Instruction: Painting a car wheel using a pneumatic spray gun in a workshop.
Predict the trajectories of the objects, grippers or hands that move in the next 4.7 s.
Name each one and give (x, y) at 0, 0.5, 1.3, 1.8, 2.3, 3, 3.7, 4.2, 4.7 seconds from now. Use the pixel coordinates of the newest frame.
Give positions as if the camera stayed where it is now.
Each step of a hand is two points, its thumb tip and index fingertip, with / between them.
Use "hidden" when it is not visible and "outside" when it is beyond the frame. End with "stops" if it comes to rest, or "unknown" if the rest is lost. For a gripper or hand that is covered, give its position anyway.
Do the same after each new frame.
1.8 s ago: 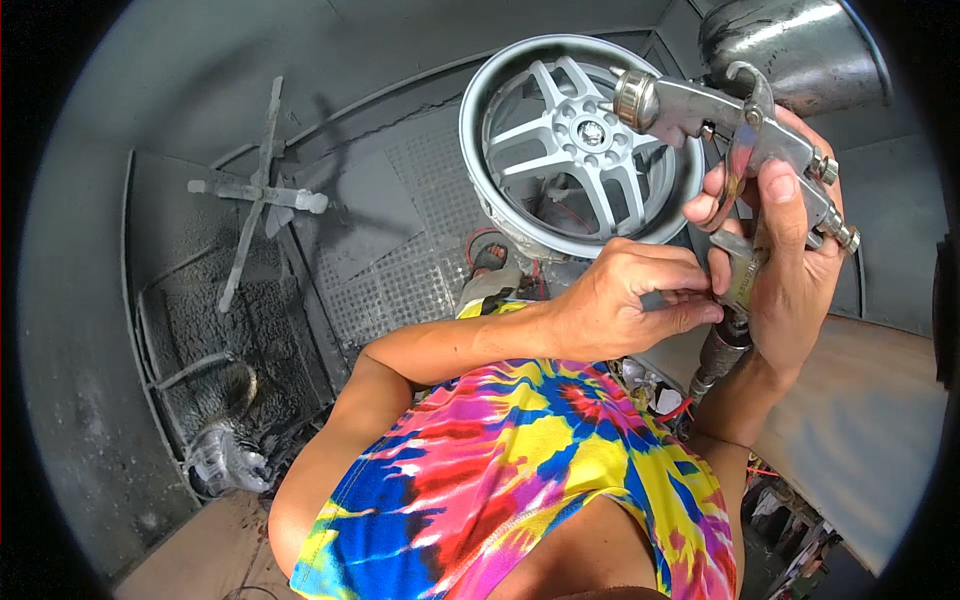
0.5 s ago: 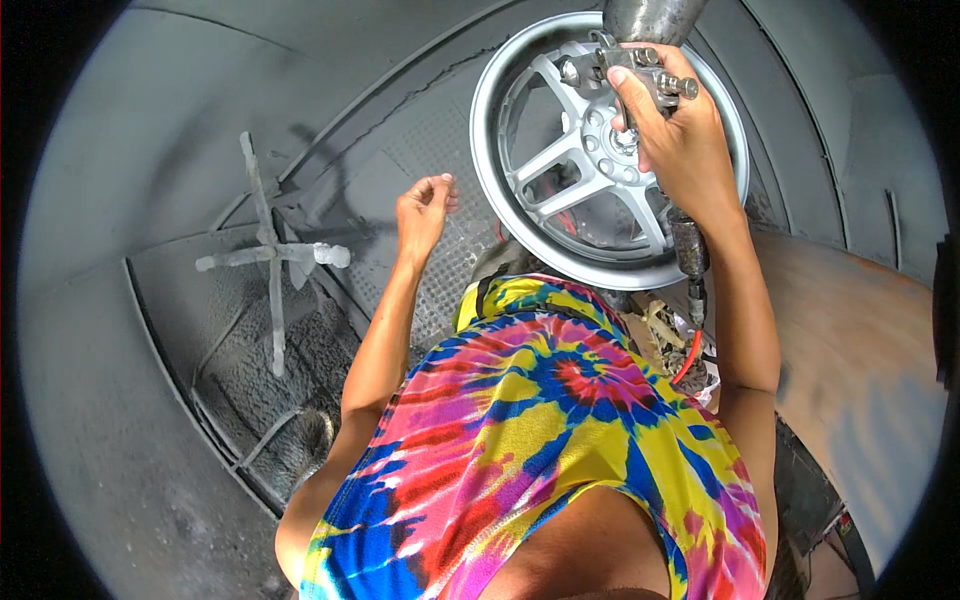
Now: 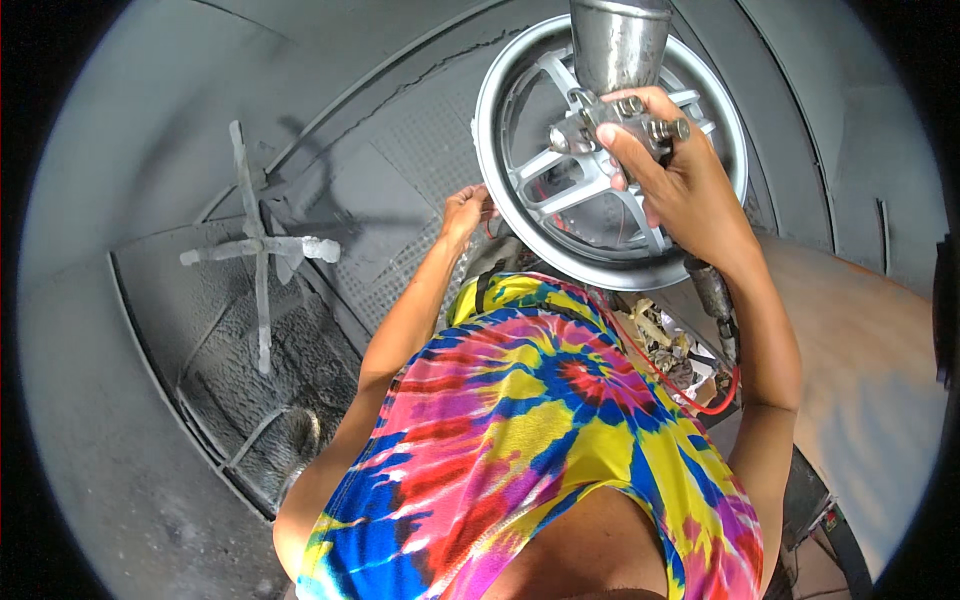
metal pneumatic spray gun: (618, 120) (647, 87) (654, 120) (685, 117) (605, 113) (622, 105) (649, 98) (653, 77) (623, 116)
left hand: (486, 185)/(494, 191) (495, 194)/(497, 191) (496, 193)/(497, 191) (514, 219)/(517, 219) (474, 157)/(485, 157) (500, 181)/(505, 183) (488, 178)/(494, 178) (502, 160)/(507, 162) (510, 192)/(515, 197)
right hand: (609, 134)/(610, 115) (626, 103)/(631, 88) (649, 132)/(647, 116) (685, 124)/(686, 106) (597, 131)/(603, 112) (612, 124)/(627, 103) (640, 115)/(655, 96) (636, 90)/(652, 78) (611, 127)/(627, 105)

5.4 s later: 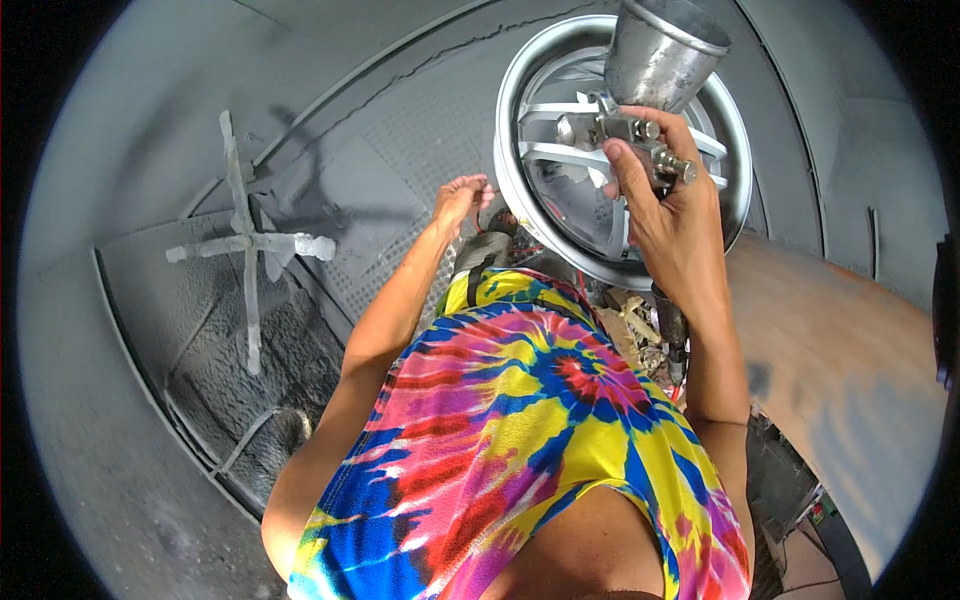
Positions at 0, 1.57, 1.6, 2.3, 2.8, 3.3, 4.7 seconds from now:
metal pneumatic spray gun: (622, 130) (718, 86) (724, 89) (738, 112) (681, 148) (717, 124) (739, 133)
silver alloy car wheel: (618, 153) (634, 148) (634, 149) (655, 154) (648, 159) (653, 160) (662, 173)
left hand: (482, 183)/(489, 181) (492, 163)/(495, 165) (493, 164)/(495, 166) (509, 203)/(511, 206) (526, 230)/(527, 233) (489, 170)/(496, 169) (511, 208)/(513, 207)
right hand: (615, 148)/(631, 122) (713, 98)/(709, 78) (716, 100)/(713, 81) (730, 123)/(732, 107) (678, 163)/(680, 141) (710, 135)/(713, 118) (727, 149)/(732, 128)

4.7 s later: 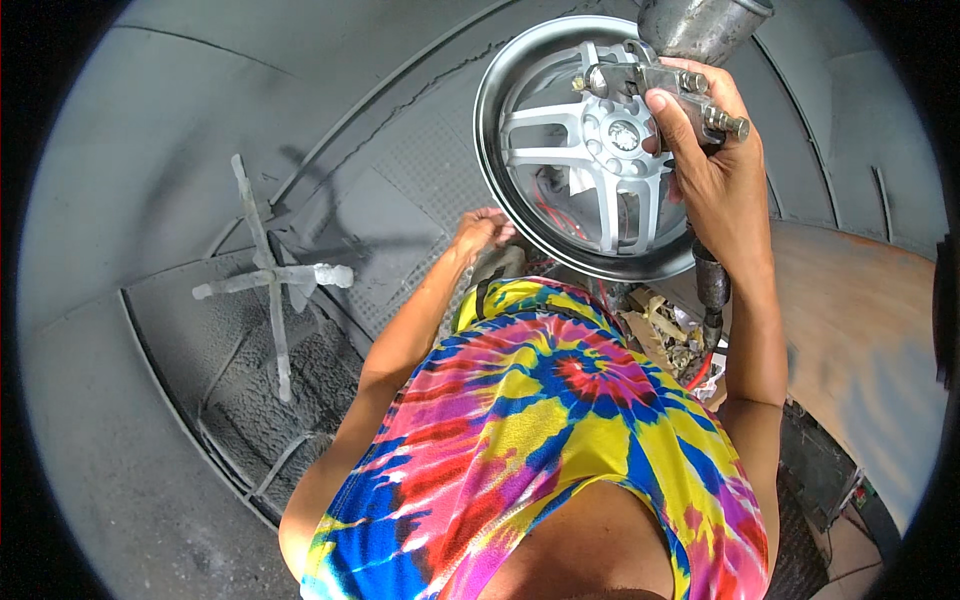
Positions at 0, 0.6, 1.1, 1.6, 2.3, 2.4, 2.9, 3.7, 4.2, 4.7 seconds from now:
metal pneumatic spray gun: (663, 82) (654, 106) (652, 128) (661, 142) (701, 122) (711, 118) (802, 161) (685, 147) (690, 194) (729, 137)
silver alloy car wheel: (609, 147) (613, 150) (616, 156) (621, 162) (634, 162) (637, 163) (637, 155) (637, 155) outside (496, 5)
left hand: (505, 217)/(508, 216) (496, 186)/(500, 188) (520, 225)/(525, 225) (490, 189)/(496, 190) (500, 197)/(501, 198) (498, 202)/(499, 202) (492, 246)/(493, 243) (487, 116)/(504, 119) (566, 61)/(572, 82) (401, 100)/(419, 105)
right hand: (652, 101)/(659, 81) (643, 124)/(649, 103) (647, 142)/(651, 118) (658, 151)/(662, 126) (697, 136)/(703, 118) (702, 134)/(709, 116) (789, 162)/(795, 152) (673, 156)/(686, 141) (669, 201)/(684, 180) (727, 153)/(741, 140)

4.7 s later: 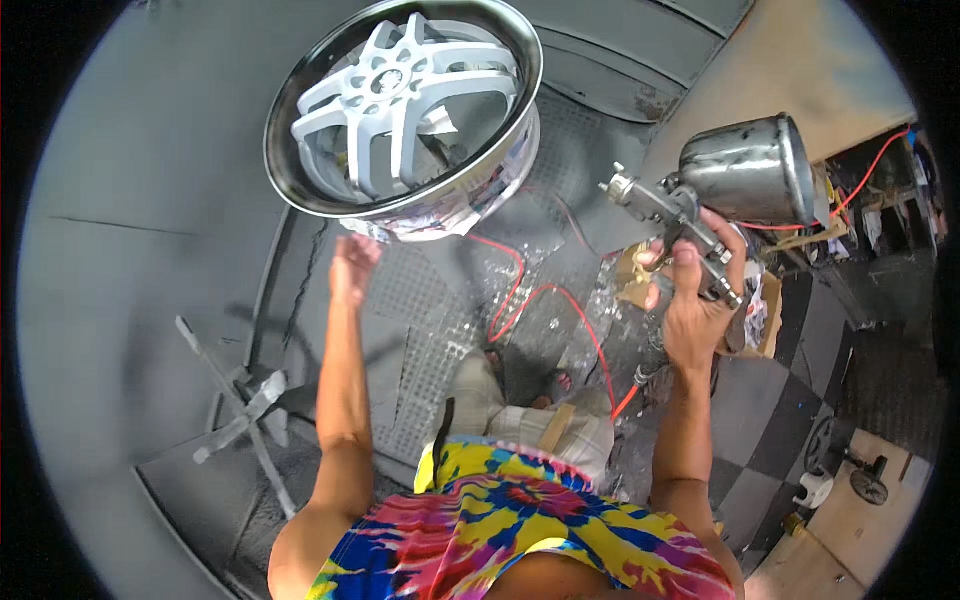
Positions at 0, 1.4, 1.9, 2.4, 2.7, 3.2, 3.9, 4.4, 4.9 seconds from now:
metal pneumatic spray gun: (679, 214) (668, 201) (677, 214) (677, 214) (674, 211) (672, 219) (667, 232) (658, 259) (660, 267)
silver alloy car wheel: (402, 114) (421, 193) (444, 271) (428, 210) (447, 285) (424, 227) (421, 225) (415, 194) (419, 213)
left hand: (345, 235)/(364, 235) (361, 215)/(368, 198) (411, 208)/(409, 192) (348, 210)/(354, 185) (413, 210)/(413, 188) (360, 207)/(363, 188) (374, 206)/(377, 189) (348, 202)/(357, 188) (343, 200)/(348, 185)
right hand: (680, 241)/(697, 211) (663, 217)/(661, 192) (672, 227)/(669, 204) (671, 228)/(672, 207) (670, 227)/(670, 205) (666, 238)/(668, 210) (664, 251)/(666, 223) (656, 279)/(658, 248) (657, 284)/(661, 259)

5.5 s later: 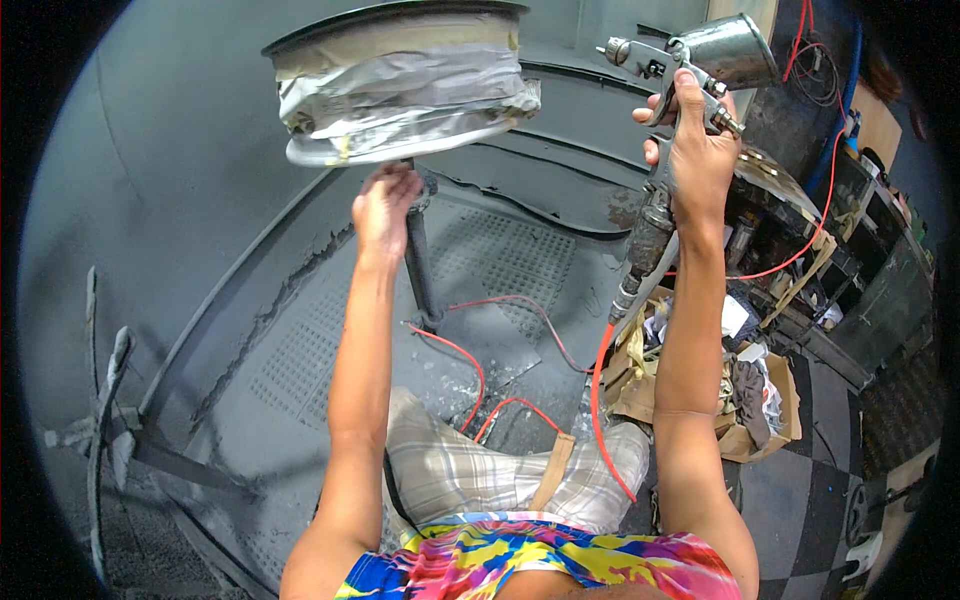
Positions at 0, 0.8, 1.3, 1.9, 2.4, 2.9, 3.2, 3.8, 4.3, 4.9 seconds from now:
metal pneumatic spray gun: (678, 64) (683, 61) (688, 53) (701, 67) (685, 70) (689, 71) (692, 73) (704, 63) (706, 69) (692, 48)
silver alloy car wheel: (402, 82) (396, 87) (392, 92) (387, 96) (390, 93) (396, 87) stops
left hand: (392, 174)/(398, 163) (367, 183)/(375, 172) (391, 161)/(399, 156) (314, 185)/(333, 170) (410, 167)/(418, 168) (345, 187)/(357, 174) (365, 164)/(376, 168) (353, 185)/(361, 173) (370, 165)/(380, 163) (516, 129)/(518, 127)
right hand: (688, 75)/(679, 82) (688, 71)/(678, 71) (698, 65)/(687, 69) (715, 80)/(699, 84) (694, 80)/(685, 88) (701, 81)/(689, 87) (703, 83)/(691, 88) (718, 78)/(701, 81) (721, 83)/(706, 85) (705, 60)/(691, 67)

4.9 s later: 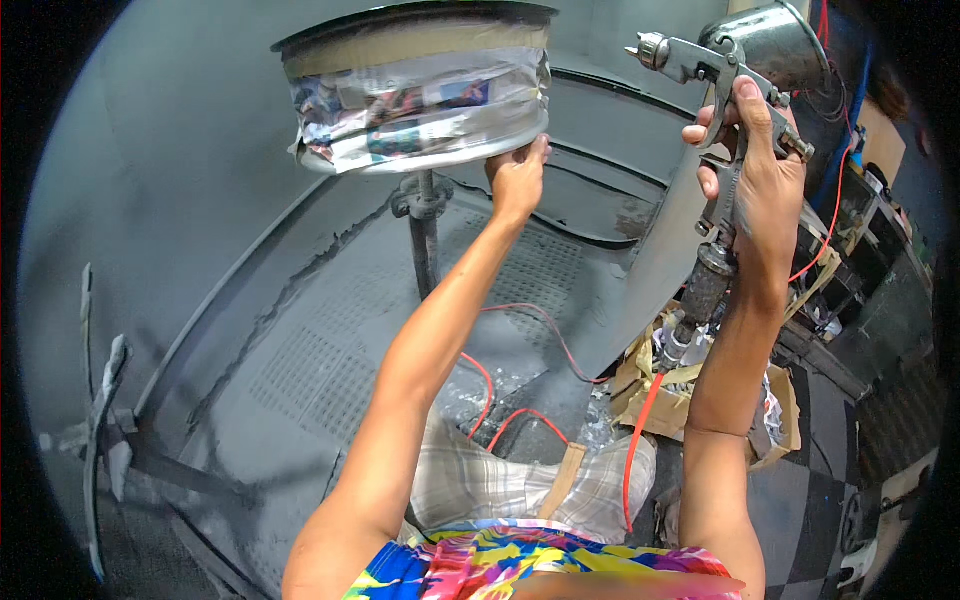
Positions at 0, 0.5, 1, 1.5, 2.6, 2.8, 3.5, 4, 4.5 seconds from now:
metal pneumatic spray gun: (732, 72) (718, 59) (713, 17) outside outside outside outside outside outside
silver alloy car wheel: (418, 87) (420, 108) (425, 104) (444, 115) (458, 153) (456, 155) (458, 143) (459, 164) (456, 151)
left hand: (540, 137)/(541, 135) (548, 133)/(551, 144) (533, 166)/(544, 180) (428, 203)/(451, 225) (347, 209)/(358, 213) (345, 213)/(361, 220) (381, 217)/(404, 237) (358, 256)/(369, 263) (340, 195)/(349, 197)
right hand: (746, 86)/(728, 90) (759, 78)/(722, 82) (718, 11)/(715, 21) outside outside outside outside outside outside

